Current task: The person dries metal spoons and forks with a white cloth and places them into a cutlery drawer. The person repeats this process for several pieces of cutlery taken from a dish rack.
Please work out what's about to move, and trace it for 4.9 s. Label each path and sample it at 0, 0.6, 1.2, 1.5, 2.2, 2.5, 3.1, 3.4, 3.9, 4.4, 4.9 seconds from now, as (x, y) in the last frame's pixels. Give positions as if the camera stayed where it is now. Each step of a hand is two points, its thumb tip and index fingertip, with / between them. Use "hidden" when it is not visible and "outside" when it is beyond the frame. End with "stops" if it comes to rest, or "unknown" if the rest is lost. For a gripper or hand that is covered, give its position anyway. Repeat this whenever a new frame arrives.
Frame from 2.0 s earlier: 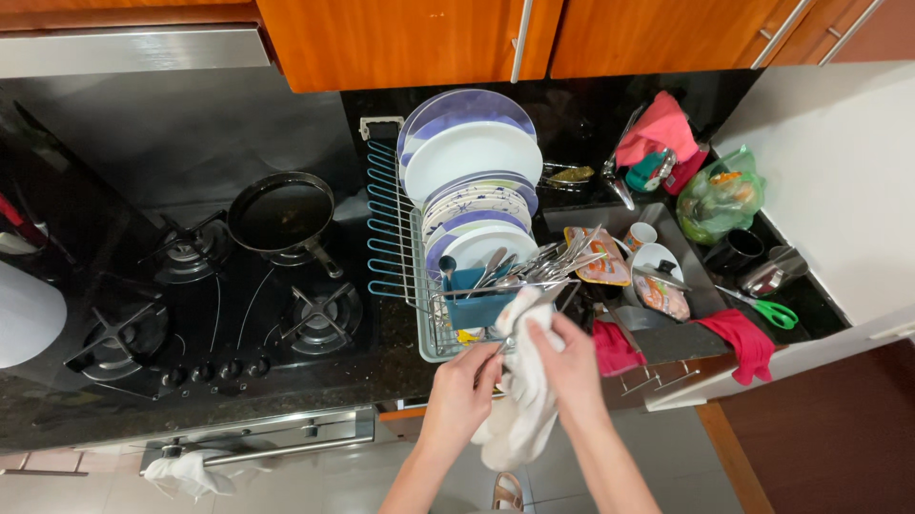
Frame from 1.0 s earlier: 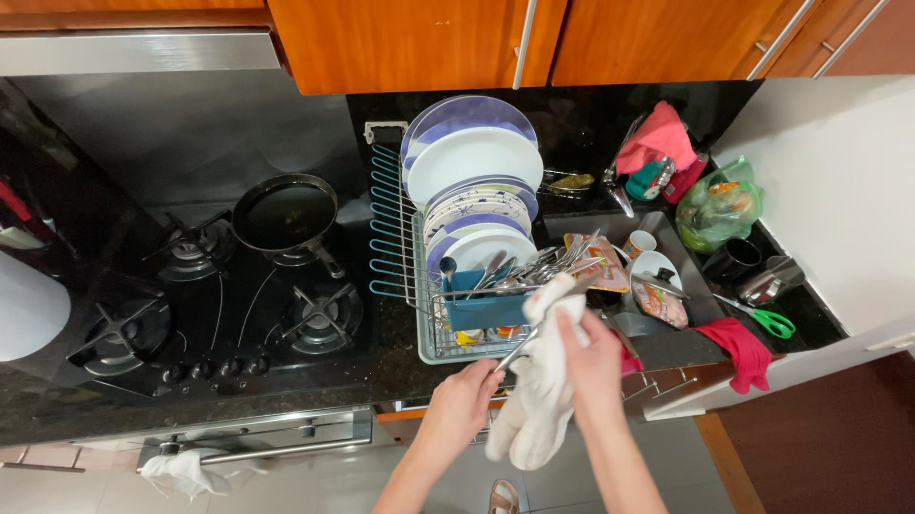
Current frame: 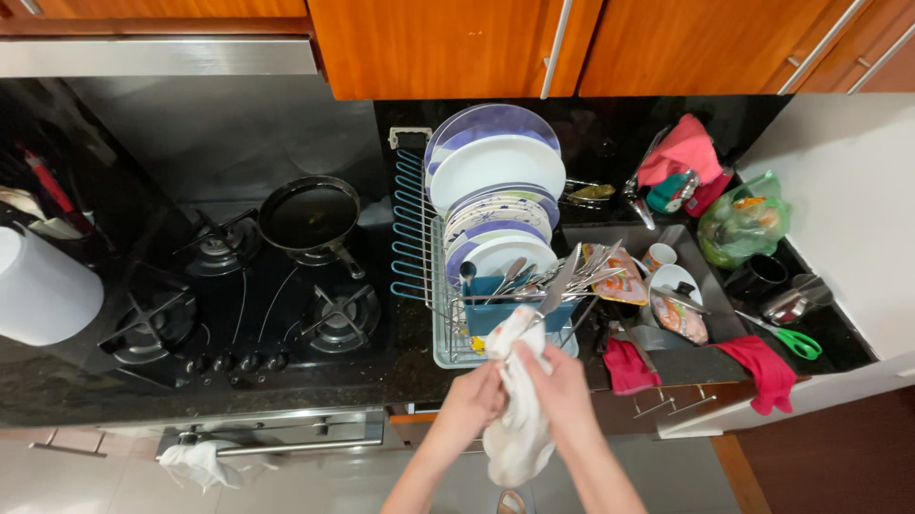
white cloth: (519, 400) (533, 394) (526, 394) (543, 380) (534, 391) (528, 395) (563, 414) (580, 470) outside outside outside
metal table knife: (540, 314) (531, 325) (519, 355) (523, 351) (525, 346) (522, 349) (456, 394) (436, 415) (466, 422) (461, 451) (458, 502)
cutlery drawer with wooden front: (420, 417) (420, 417) (420, 417) (420, 417) (420, 417) (420, 417) (420, 417) (459, 410) (479, 429) (497, 491) outside
left hand: (500, 367)/(500, 393) (502, 364)/(505, 388) (498, 378)/(503, 375) (499, 380)/(502, 377) (492, 385)/(498, 382) (486, 387)/(488, 389) (437, 418)/(438, 420) (446, 438)/(444, 436) (453, 440)/(451, 434) (447, 477)/(445, 472) outside
right hand: (517, 348)/(512, 342) (536, 336)/(532, 338) (541, 332)/(536, 330) (568, 324)/(565, 310) (556, 327)/(552, 319) (545, 335)/(543, 328) (605, 360)/(609, 356) (615, 418)/(623, 419) (613, 481)/(661, 467) outside/(688, 504) (572, 504)/(588, 503)

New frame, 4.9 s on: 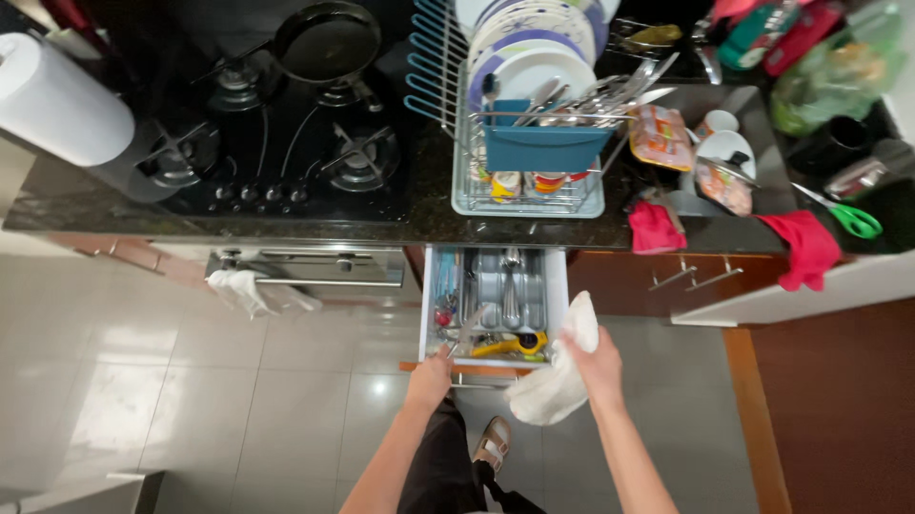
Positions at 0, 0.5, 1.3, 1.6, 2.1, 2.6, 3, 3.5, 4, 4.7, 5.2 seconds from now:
white cloth: (558, 371) (535, 373) (533, 370) (534, 369) (537, 361) (528, 299) (536, 298) (568, 274) (629, 233) (668, 194) (674, 159)
metal table knife: (460, 333) (454, 306) (465, 300) (464, 299) hidden hidden hidden hidden hidden hidden hidden
metal fork: hidden hidden hidden hidden hidden hidden hidden hidden hidden (617, 93) (636, 16)
cutlery drawer with wooden front: (483, 370) (488, 393) (490, 380) (486, 381) (489, 386) (487, 331) (471, 298) (479, 253) (499, 245) stops
left hand: (448, 364)/(448, 357) (457, 346)/(458, 357) (469, 333)/(472, 334) (470, 329)/(471, 324) (468, 317)/(467, 309) (464, 329)/(462, 331) (453, 313)/(454, 314) (473, 272)/(480, 273) (564, 111)/(573, 106) (616, 87)/(622, 84) outside
right hand: (563, 334)/(579, 338) (531, 382)/(540, 363) (526, 383)/(538, 369) (527, 382)/(539, 368) (530, 377)/(542, 361) (527, 315)/(533, 295) (544, 287)/(554, 289) (593, 262)/(593, 264) (677, 196)/(662, 223) (709, 149)/(690, 162) (720, 106)/(709, 127)

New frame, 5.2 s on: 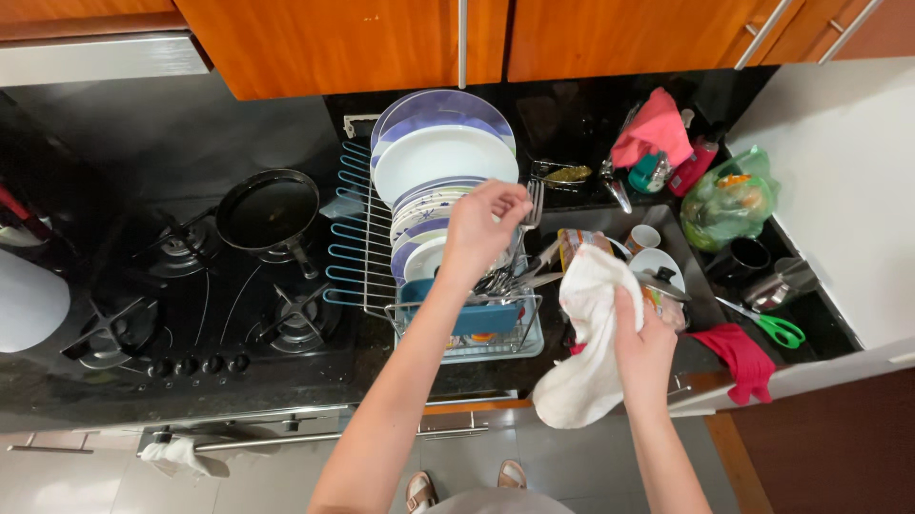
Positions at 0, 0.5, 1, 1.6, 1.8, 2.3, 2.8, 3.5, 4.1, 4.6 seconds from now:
white cloth: (590, 336) (586, 331) (518, 372) (529, 369) (527, 382) (536, 339) (541, 370) (548, 358) (575, 357) (527, 306)
metal fork: (526, 226) (498, 226) (517, 271) (520, 255) (482, 242) (527, 291) (525, 284) (521, 299) (536, 293) hidden
left hand: (527, 208)/(527, 197) (483, 194)/(478, 193) (505, 267)/(503, 263) (536, 275)/(538, 284) (485, 234)/(502, 245) (516, 320)/(513, 354) (518, 308)/(526, 307) (510, 315)/(532, 294) (509, 330)/(521, 357) (480, 329)/(498, 327)
right hand: (619, 292)/(618, 300) (640, 300)/(615, 279) (524, 304)/(528, 286) (530, 322)/(536, 311) (514, 344)/(522, 334) (541, 311)/(531, 287) (531, 315)/(534, 281) (554, 296)/(541, 273) (596, 286)/(601, 261) (536, 308)/(517, 287)

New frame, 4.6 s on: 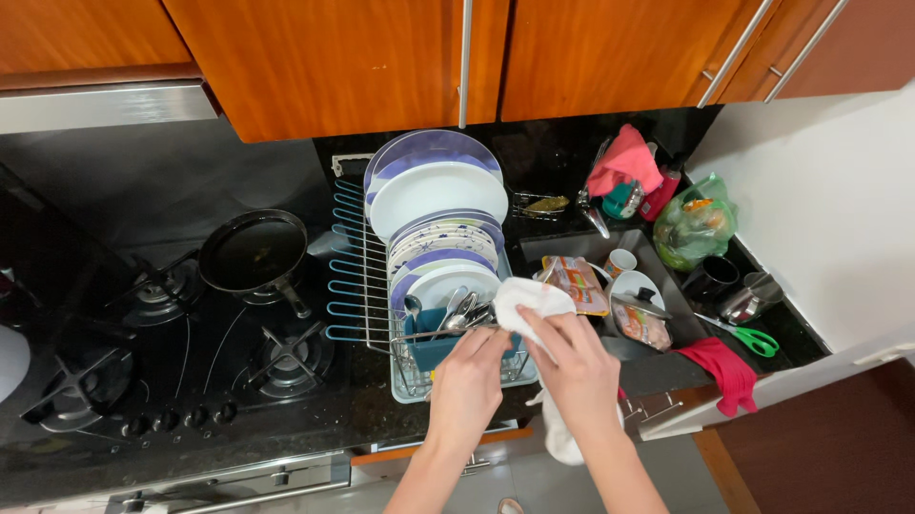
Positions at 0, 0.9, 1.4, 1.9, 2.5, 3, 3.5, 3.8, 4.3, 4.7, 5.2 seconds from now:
white cloth: (535, 328) (531, 382) (578, 391) (549, 388) (565, 398) (571, 387) (536, 381) (553, 391) (569, 379) (566, 382) (647, 358)
metal fork: hidden hidden (536, 337) (538, 334) (569, 312) (588, 295) (559, 292) (562, 313) (581, 328) (578, 328) (588, 347)
left hand: (490, 355)/(508, 352) (480, 379)/(499, 372) (497, 379)/(522, 354) (529, 352)/(538, 360) (541, 357)/(535, 368) (540, 355)/(547, 366) (512, 353)/(510, 370) (525, 365)/(517, 380) (530, 380)/(517, 393) (548, 364)/(544, 375) (559, 375)/(557, 394)
right hand: (542, 331)/(524, 311) (548, 348)/(517, 323) (594, 323)/(584, 313) (562, 336)/(543, 331) (566, 324)/(563, 336) (574, 302)/(574, 307) (534, 330)/(529, 327) (567, 309)/(561, 310) (602, 304)/(586, 304) (588, 315)/(576, 321) (670, 302)/(672, 295)

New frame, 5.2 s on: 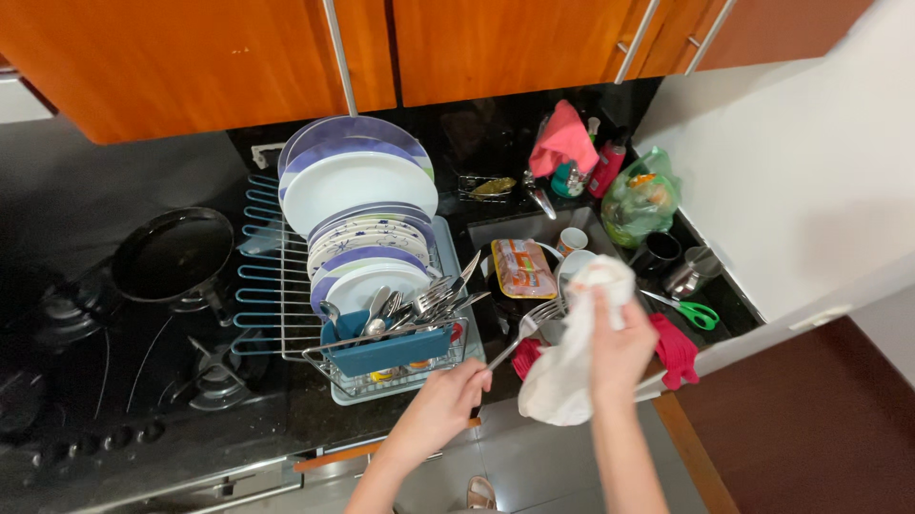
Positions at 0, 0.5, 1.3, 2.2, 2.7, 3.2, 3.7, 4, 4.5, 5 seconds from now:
white cloth: (575, 350) (540, 357) (540, 395) (561, 379) (591, 405) (587, 483) outside outside outside outside
metal fork: (515, 343) (514, 349) (540, 320) (512, 378) (418, 448) (428, 456) (418, 504) outside outside (406, 473)
cutlery drawer with wooden front: (375, 448) (375, 448) (375, 448) (375, 448) (397, 445) (403, 455) outside outside outside outside
left hand: (485, 375)/(484, 394) (498, 370)/(504, 386) (524, 363)/(524, 377) (497, 410)/(490, 424) (407, 462)/(407, 466) (416, 471)/(415, 478) outside outside outside (406, 506)/(398, 478)
right hand: (596, 291)/(599, 283) (532, 325)/(530, 313) (545, 322)/(531, 326) (571, 317)/(573, 317) (603, 345)/(601, 334) (604, 418)/(600, 409) (547, 471)/(552, 464) (481, 499)/(503, 489) outside outside

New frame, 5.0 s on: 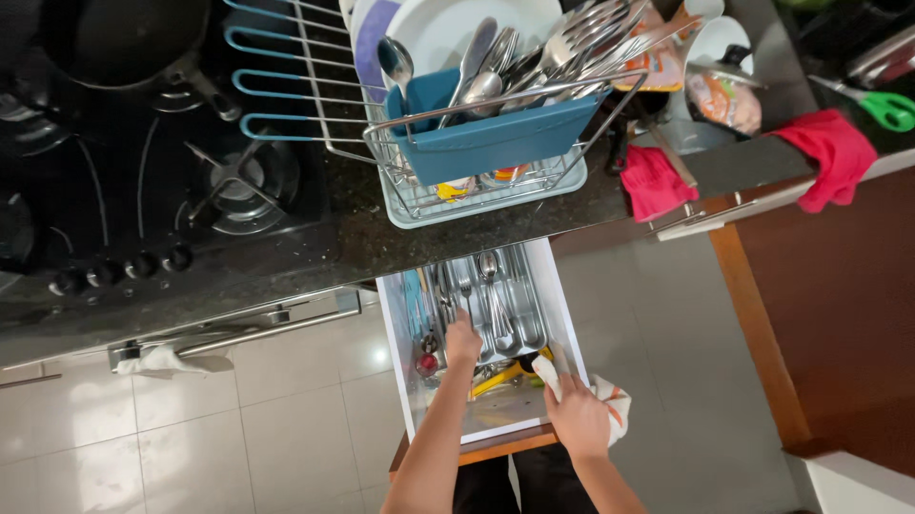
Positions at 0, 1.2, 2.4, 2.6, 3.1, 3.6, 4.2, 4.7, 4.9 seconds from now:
white cloth: (600, 403) (594, 376) (573, 311) (598, 281) (665, 250) (685, 276) (636, 281) (596, 210) (660, 224)
metal fork: hidden hidden hidden hidden (591, 52) (578, 12) (395, 21) (563, 75) (653, 148)
cutlery drawer with wooden front: (497, 448) (487, 416) (466, 270) stops
left hand: (471, 334)/(459, 308) (481, 311)/(471, 296) (465, 288)/(467, 281) (516, 252)/(531, 247) (590, 88)/(578, 32) (590, 17)/outside (441, 20)/outside outside outside
right hand: (549, 389)/(563, 394) (544, 360)/(557, 368) (594, 268)/(591, 263) (617, 253)/(608, 257) (673, 221)/(679, 213) (706, 230)/(703, 227) (700, 190)/(664, 168) (672, 128)/(621, 117) (837, 97)/(816, 20)

